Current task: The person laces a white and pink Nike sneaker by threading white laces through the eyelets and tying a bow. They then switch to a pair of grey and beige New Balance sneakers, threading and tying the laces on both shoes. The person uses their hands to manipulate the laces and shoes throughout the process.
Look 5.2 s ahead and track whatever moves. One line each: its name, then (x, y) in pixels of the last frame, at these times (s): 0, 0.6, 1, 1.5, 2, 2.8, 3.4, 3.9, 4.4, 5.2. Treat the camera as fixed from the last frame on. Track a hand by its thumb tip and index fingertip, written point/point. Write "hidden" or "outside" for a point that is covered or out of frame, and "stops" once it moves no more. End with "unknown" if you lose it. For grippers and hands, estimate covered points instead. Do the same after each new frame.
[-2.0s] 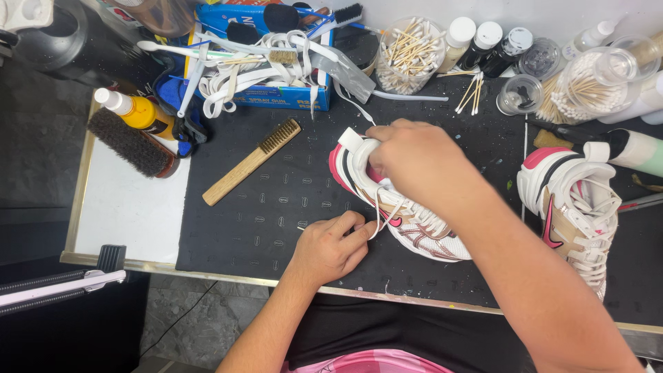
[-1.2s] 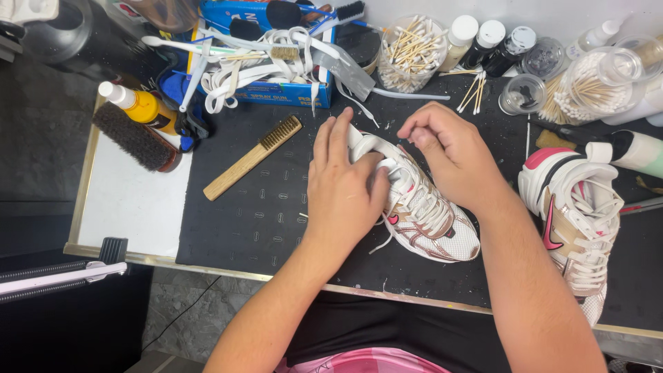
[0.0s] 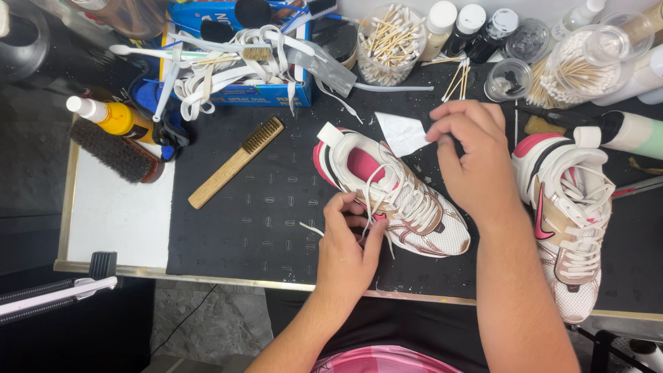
white and pink Nike sneaker: (394, 197) (381, 200) (381, 202) (382, 197) (388, 198) (408, 187) (397, 181) (428, 191) (426, 193) (392, 202)
white lace of the Nike sneaker: (394, 197) (341, 184) (390, 181) (376, 188) (408, 186) stops
left hand: (383, 223)/(352, 194) (260, 188)/(264, 169) (357, 169)/(361, 166) (351, 172)/(357, 164) (342, 169)/(343, 153) (334, 175)/(350, 164) (328, 178)/(302, 131) (363, 194)/(341, 158) (344, 194)/(350, 165) (312, 193)/(331, 177)
right hand: (439, 142)/(434, 135) (382, 184)/(367, 175) (378, 182)/(378, 167) (362, 194)/(366, 172) (402, 262)/(433, 207) (452, 233)/(492, 189) (443, 227)/(488, 176) (496, 217)/(517, 150) (498, 210)/(479, 157) (473, 196)/(492, 167)

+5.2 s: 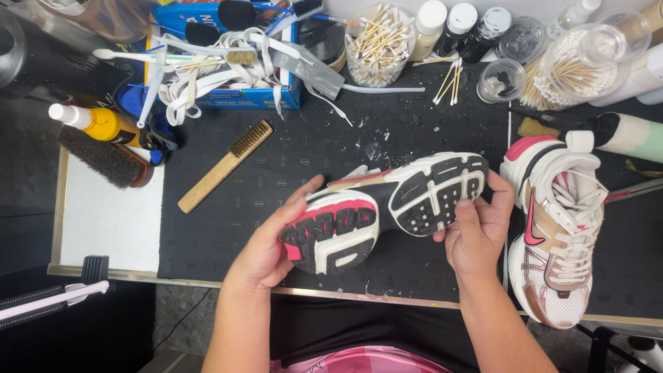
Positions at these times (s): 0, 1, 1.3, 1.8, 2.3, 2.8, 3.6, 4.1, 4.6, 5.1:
white and pink Nike sneaker: (383, 207) (406, 186) (370, 223) (384, 236) (430, 264) (446, 256) (481, 233) (510, 225) (478, 201) hidden
white and pink Nike sneaker: (554, 226) (554, 226) (552, 219) (482, 171) (410, 185) (425, 187) (393, 189) (436, 208) (414, 193) hidden
left hand: (301, 199)/(323, 181) (328, 247)/(319, 229) (295, 236)/(299, 220) (341, 258)/(338, 190) (415, 304)/(367, 244) (374, 257)/(352, 221) (410, 275)/(400, 240) (440, 282)/(442, 265) (421, 237)/(384, 184) (418, 254)/(419, 240)
right hand: (466, 201)/(485, 171) (445, 231)/(475, 181) (506, 264)/(601, 227) (495, 230)/(532, 161) (451, 191)/(412, 155) (434, 348)/(434, 321) (464, 337)/(463, 297) (513, 338)/(508, 290) (423, 302)/(436, 256) outside

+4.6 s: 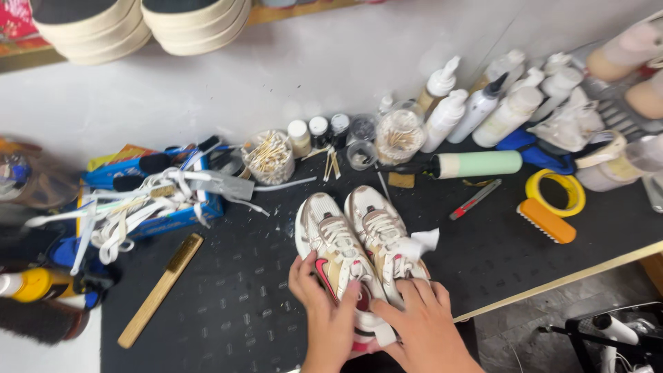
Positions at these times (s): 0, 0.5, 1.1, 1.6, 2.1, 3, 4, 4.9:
white and pink Nike sneaker: (385, 243) outside outside outside outside outside hidden hidden
white and pink Nike sneaker: (334, 254) (651, 24) outside outside outside outside hidden hidden
grey and beige sneaker: hidden hidden outside outside outside (376, 282) (362, 239) (342, 254)
grey and beige sneaker: hidden hidden outside outside outside (378, 221) (268, 230) (255, 265)
long flat white shoelace: hidden hidden hidden hidden hidden hidden (365, 236) (371, 222)
left hand: (351, 286)/(311, 256) (365, 305)/(362, 293) (366, 270)/(359, 268) unknown
right hand: (381, 346)/(374, 299) (593, 151)/(659, 84) outside outside outside (467, 301)/(456, 276) (378, 202)/(369, 187) (501, 167)/(505, 163)

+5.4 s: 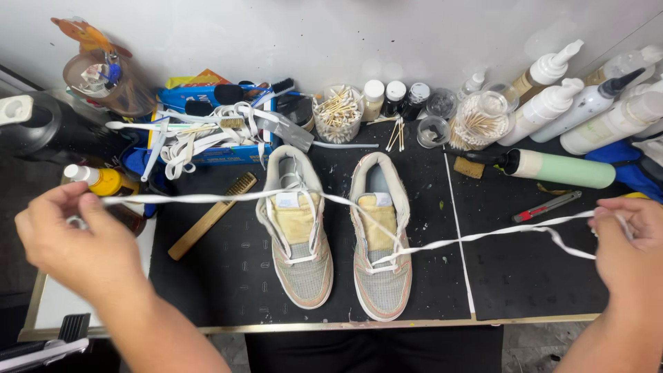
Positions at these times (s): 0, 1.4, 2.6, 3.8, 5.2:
grey and beige sneaker: (380, 238) (380, 238) (380, 238) (380, 238) (393, 204)
long flat white shoelace: (399, 249) (405, 244) (386, 260) (389, 233) (395, 222)
left hand: (91, 194)/(83, 188) (387, 241)/(377, 227) (271, 240)/(250, 228) (284, 250)/(288, 236) (316, 165)/(318, 152)
right hand: (599, 205)/(610, 205) (434, 222)/(425, 222) (584, 225)/(590, 224) (451, 195)/(454, 204) (411, 226)/(415, 229)

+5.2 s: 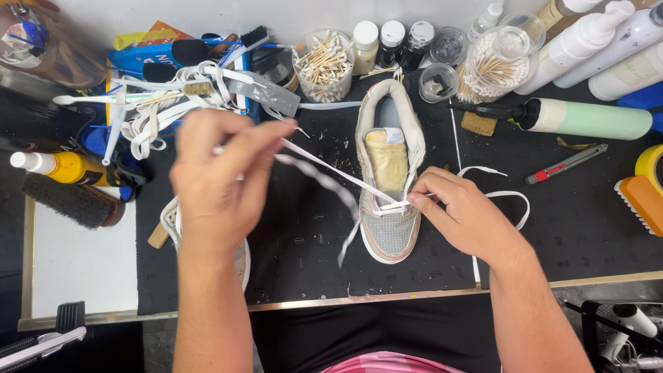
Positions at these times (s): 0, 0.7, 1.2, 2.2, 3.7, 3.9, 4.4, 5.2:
long flat white shoelace: (392, 204) (377, 206) (373, 216) (373, 214) (431, 194) (432, 196) (429, 197) (404, 197)
left hand: (286, 142)/(285, 126) (323, 176)/(323, 164) (316, 160)/(315, 158) (366, 210)/(363, 208) (371, 192)/(376, 187) (371, 192)/(376, 187) (383, 227)/(378, 206) (370, 212)/(364, 202)
right hand: (411, 201)/(416, 203) (386, 214)/(383, 203) (387, 214)/(383, 205) (383, 212)/(377, 202) (634, 159)/(637, 154) outside (506, 196)/(534, 171) (440, 176)/(441, 179)

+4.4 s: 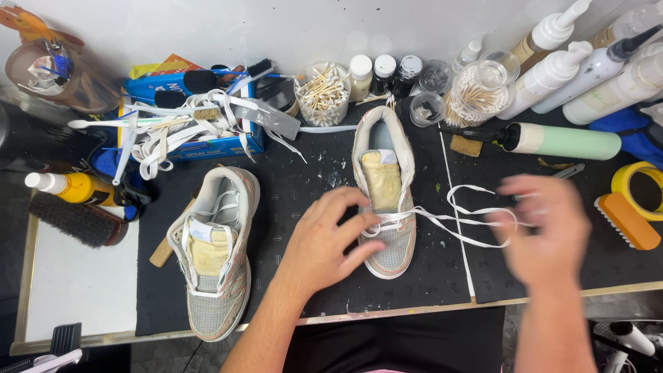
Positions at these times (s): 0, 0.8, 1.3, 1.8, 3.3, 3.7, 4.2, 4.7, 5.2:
long flat white shoelace: (420, 213) (396, 214) (397, 212) (397, 212) (391, 220) (377, 221) (381, 218) (389, 215) (400, 211)
left hand: (377, 241)/(372, 221) (365, 228)/(358, 218) (365, 234)/(368, 221) (390, 173)/(389, 132) (383, 192)/(402, 169) (365, 181)/(384, 165) (370, 154)/(382, 150) (389, 156)/(381, 148) (379, 167)/(373, 141)
right hand: (490, 210)/(514, 187) (429, 193)/(430, 196) (441, 191)/(439, 191) (436, 190)/(436, 189) (404, 218)/(408, 215) (387, 225)/(393, 222) (388, 220)/(396, 219) (409, 211)/(410, 210) (443, 185)/(444, 189)

